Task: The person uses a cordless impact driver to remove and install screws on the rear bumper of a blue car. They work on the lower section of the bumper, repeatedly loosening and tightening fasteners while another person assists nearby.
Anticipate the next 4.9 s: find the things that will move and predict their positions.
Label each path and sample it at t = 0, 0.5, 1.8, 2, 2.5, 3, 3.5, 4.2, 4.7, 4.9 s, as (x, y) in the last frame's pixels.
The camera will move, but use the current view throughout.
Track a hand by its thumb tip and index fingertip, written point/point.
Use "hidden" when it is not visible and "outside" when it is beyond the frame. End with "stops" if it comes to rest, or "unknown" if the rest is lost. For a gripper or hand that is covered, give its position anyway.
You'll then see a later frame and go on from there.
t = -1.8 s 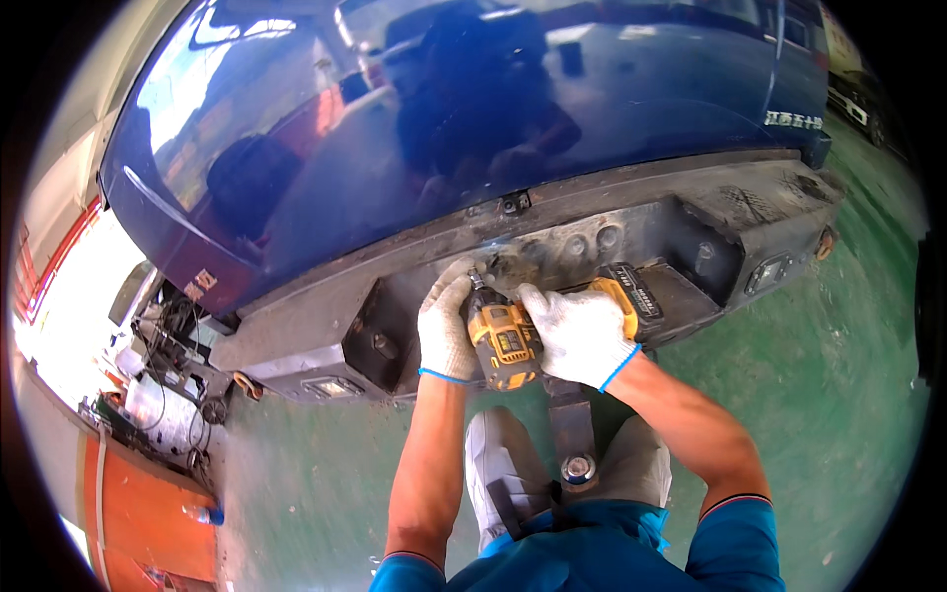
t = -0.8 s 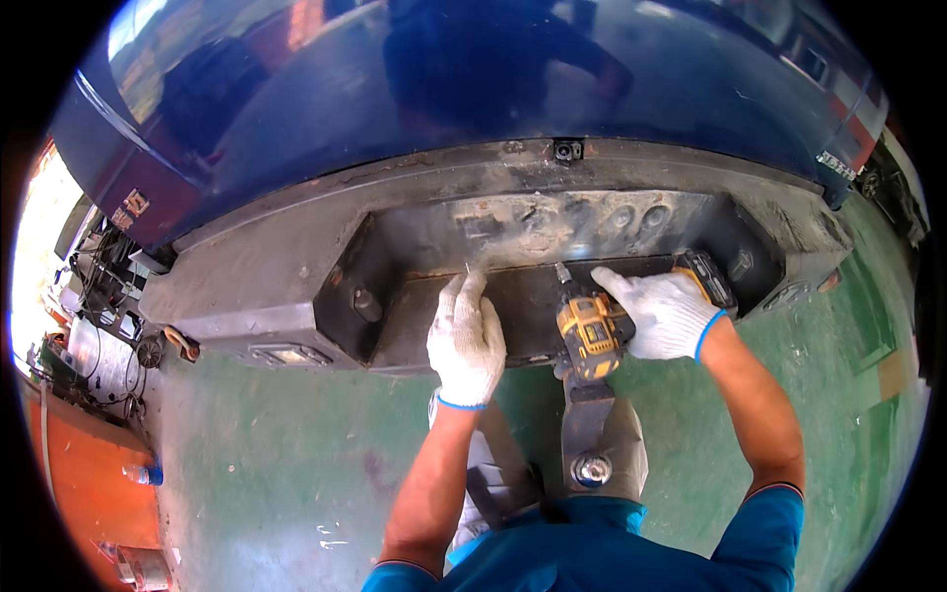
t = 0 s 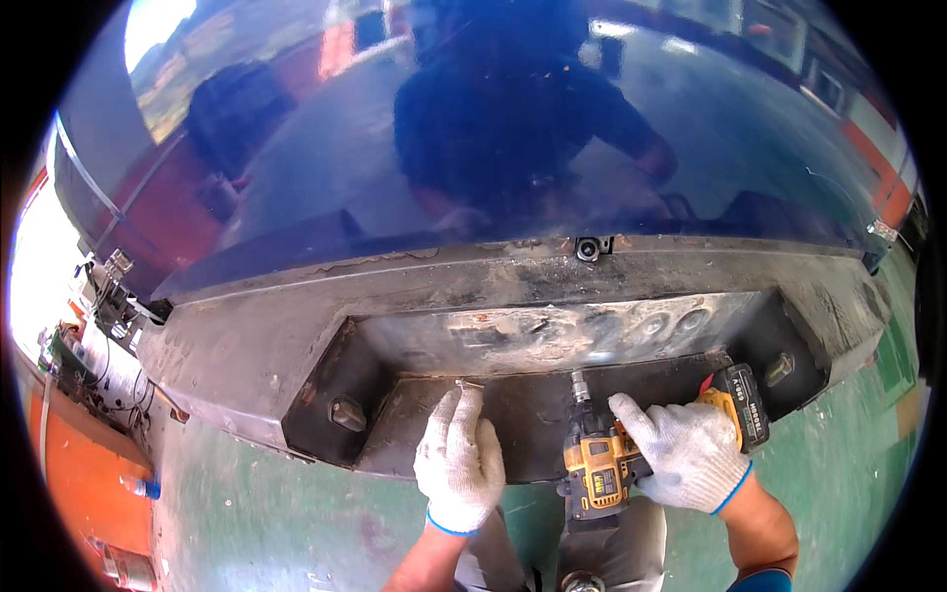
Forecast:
small black backup camera with bracket: (589, 249) (589, 249) (589, 249) (589, 249) (589, 249) (589, 249) (584, 236) (572, 245) (557, 264) (522, 264)
left hand: (481, 424)/(474, 393) (463, 417)/(458, 386) (476, 404)/(469, 382) (476, 404)/(469, 382) (495, 407)/(492, 388) (569, 275)/(531, 245) (586, 242)/(562, 231) (571, 246)/(543, 236) (561, 266)/(530, 249) (530, 260)/(497, 246)
right hand: (646, 467)/(625, 401) (629, 464)/(615, 398) (617, 293)/(596, 242) (605, 279)/(582, 237) (653, 271)/(646, 237) stops

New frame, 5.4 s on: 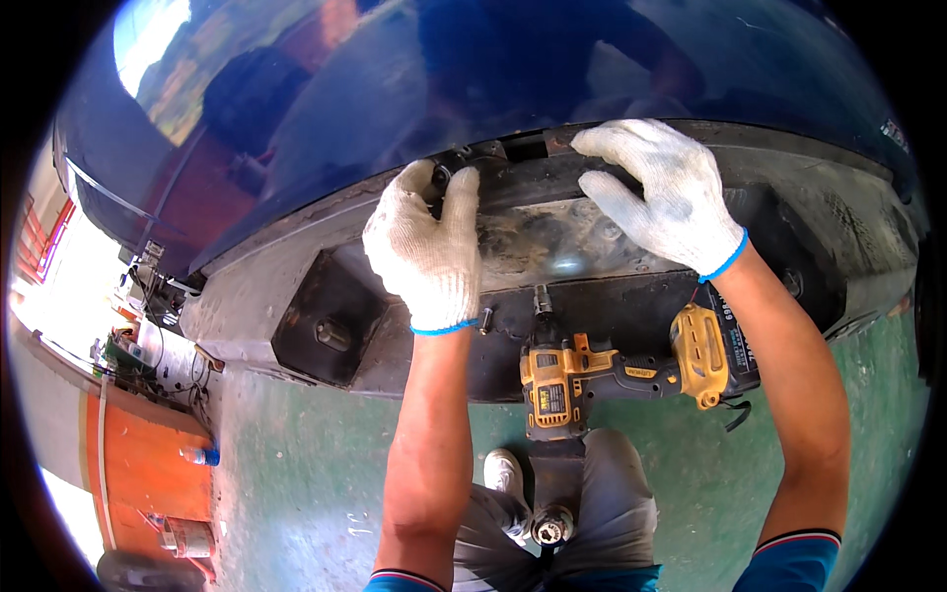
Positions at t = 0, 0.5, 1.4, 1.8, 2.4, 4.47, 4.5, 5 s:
small black backup camera with bracket: (442, 173) (471, 166) (481, 164) (483, 166) (482, 166) (498, 166) (498, 167) (491, 165)
left hand: (465, 172)/(426, 169) (492, 176)/(459, 161) (501, 169)/(469, 154) (498, 169)/(466, 154) (496, 169)/(469, 157) (513, 168)/(476, 167) (512, 169)/(476, 168) (484, 229)/(466, 203)
right hand: (595, 177)/(589, 144) (595, 177)/(589, 144) (575, 215)/(538, 156) (559, 227)/(527, 162) (556, 227)/(520, 159) (565, 224)/(531, 155) (563, 225)/(530, 155) (556, 224)/(514, 156)

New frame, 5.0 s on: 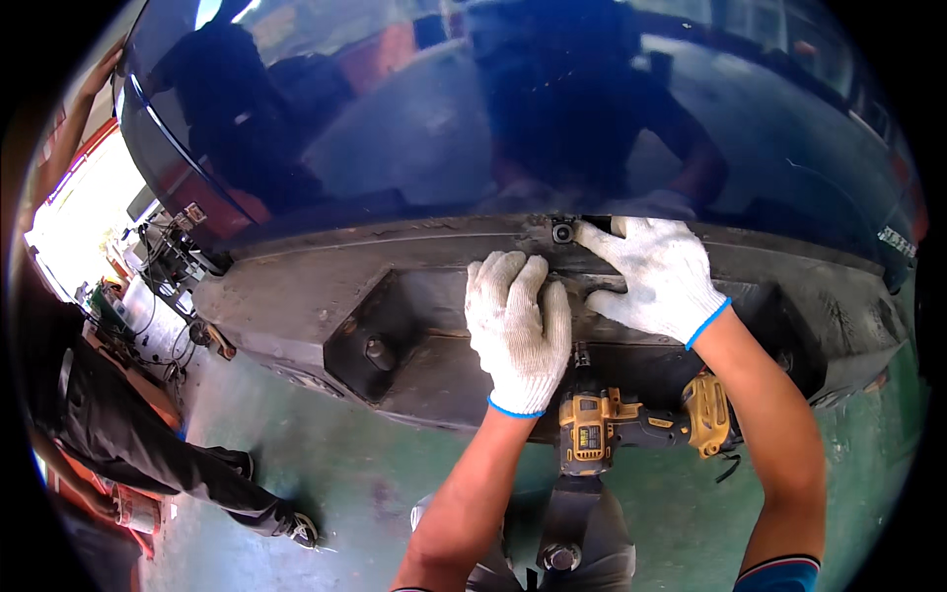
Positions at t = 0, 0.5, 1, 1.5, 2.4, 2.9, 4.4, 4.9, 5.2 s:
small black backup camera with bracket: (562, 231) (573, 229) (576, 227) (578, 228) (576, 228) (558, 234) (574, 230) (578, 229) (585, 226)
left hand: (548, 285)/(542, 260) (568, 299)/(560, 278) (577, 272)/(552, 248) (579, 244)/(554, 234) (581, 242)/(551, 233) (572, 237)/(545, 229) (582, 238)/(554, 229) (583, 239)/(554, 230) (590, 260)/(561, 239)

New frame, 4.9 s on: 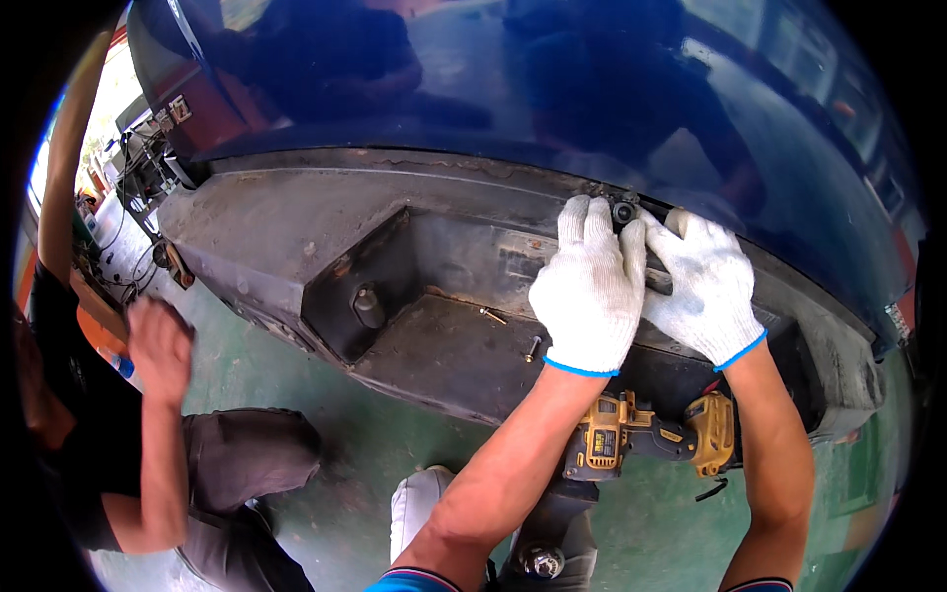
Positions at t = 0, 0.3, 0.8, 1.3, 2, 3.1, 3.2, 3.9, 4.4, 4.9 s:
small black backup camera with bracket: (623, 212) (626, 210) (627, 210) (624, 210) (617, 209) (604, 207) (603, 206) (621, 212) stops
left hand: (630, 223)/(599, 205) (634, 247)/(609, 218) (632, 244)/(614, 226) (629, 244)/(614, 226) (625, 224)/(594, 203) (616, 219)/(583, 197) (613, 218)/(582, 197) (633, 230)/(598, 212) (631, 229)/(601, 210) (621, 240)/(592, 207)
right hand: (644, 281)/(640, 212) (646, 276)/(638, 210) (658, 274)/(636, 210) (642, 277)/(636, 211) (635, 286)/(634, 214) (625, 286)/(634, 212) (625, 288)/(632, 213) (641, 282)/(637, 210) (640, 282)/(638, 210) (633, 281)/(632, 212)

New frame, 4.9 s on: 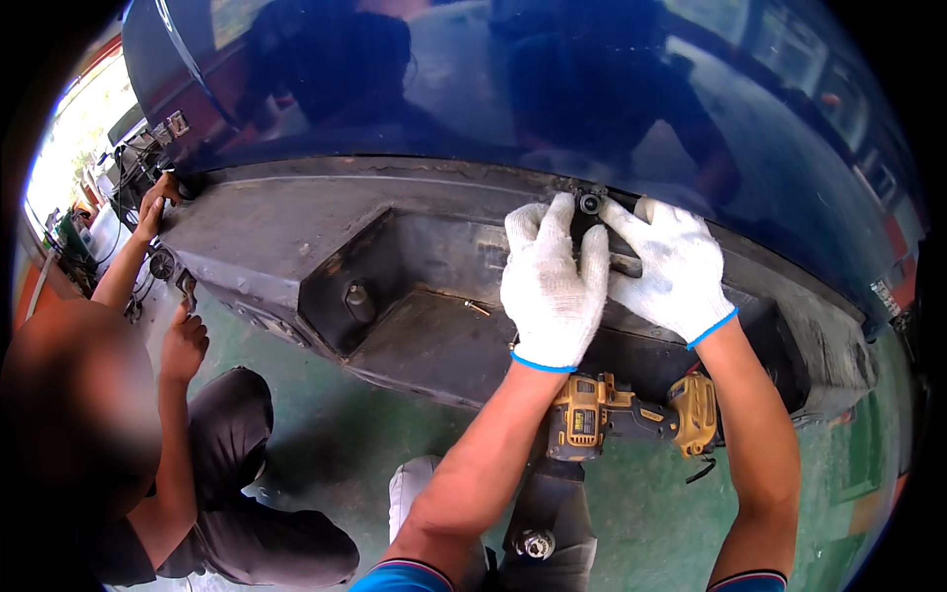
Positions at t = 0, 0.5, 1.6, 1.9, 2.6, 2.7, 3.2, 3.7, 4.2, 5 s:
left hand: (593, 232)/(565, 202) (534, 284)/(517, 246) (525, 284)/(514, 247) (540, 283)/(525, 247) (546, 283)/(526, 244) (545, 283)/(527, 243) (536, 282)/(525, 250) (343, 308)/(294, 274) (519, 372)/(516, 346) (509, 371)/(507, 344)

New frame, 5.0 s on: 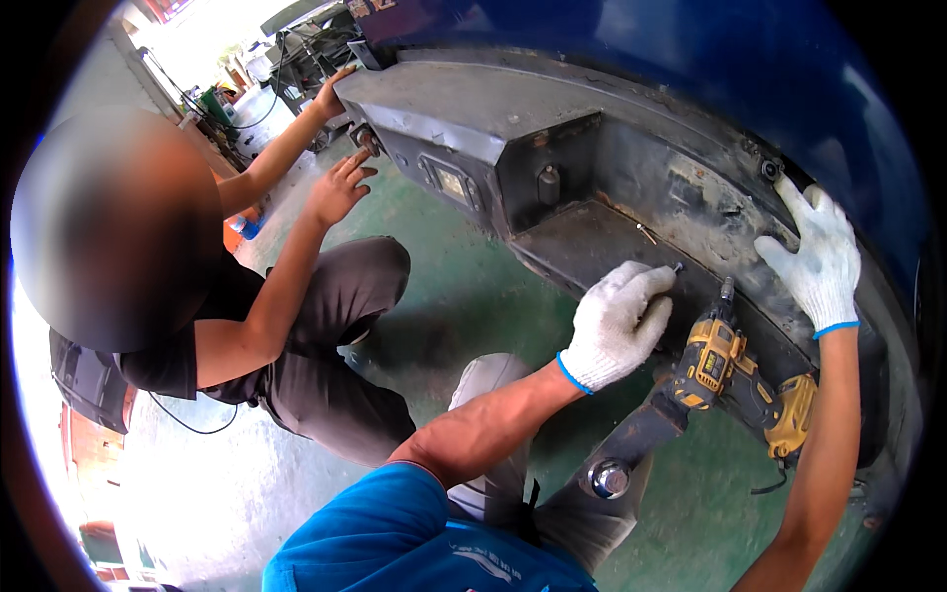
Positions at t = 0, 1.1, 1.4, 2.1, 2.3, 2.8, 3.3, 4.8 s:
left hand: (657, 299)/(666, 270) (603, 259)/(574, 191) (700, 302)/(703, 255) (694, 313)/(701, 279) (694, 312)/(702, 279) (695, 312)/(704, 282) (694, 313)/(703, 282) (682, 314)/(692, 284)

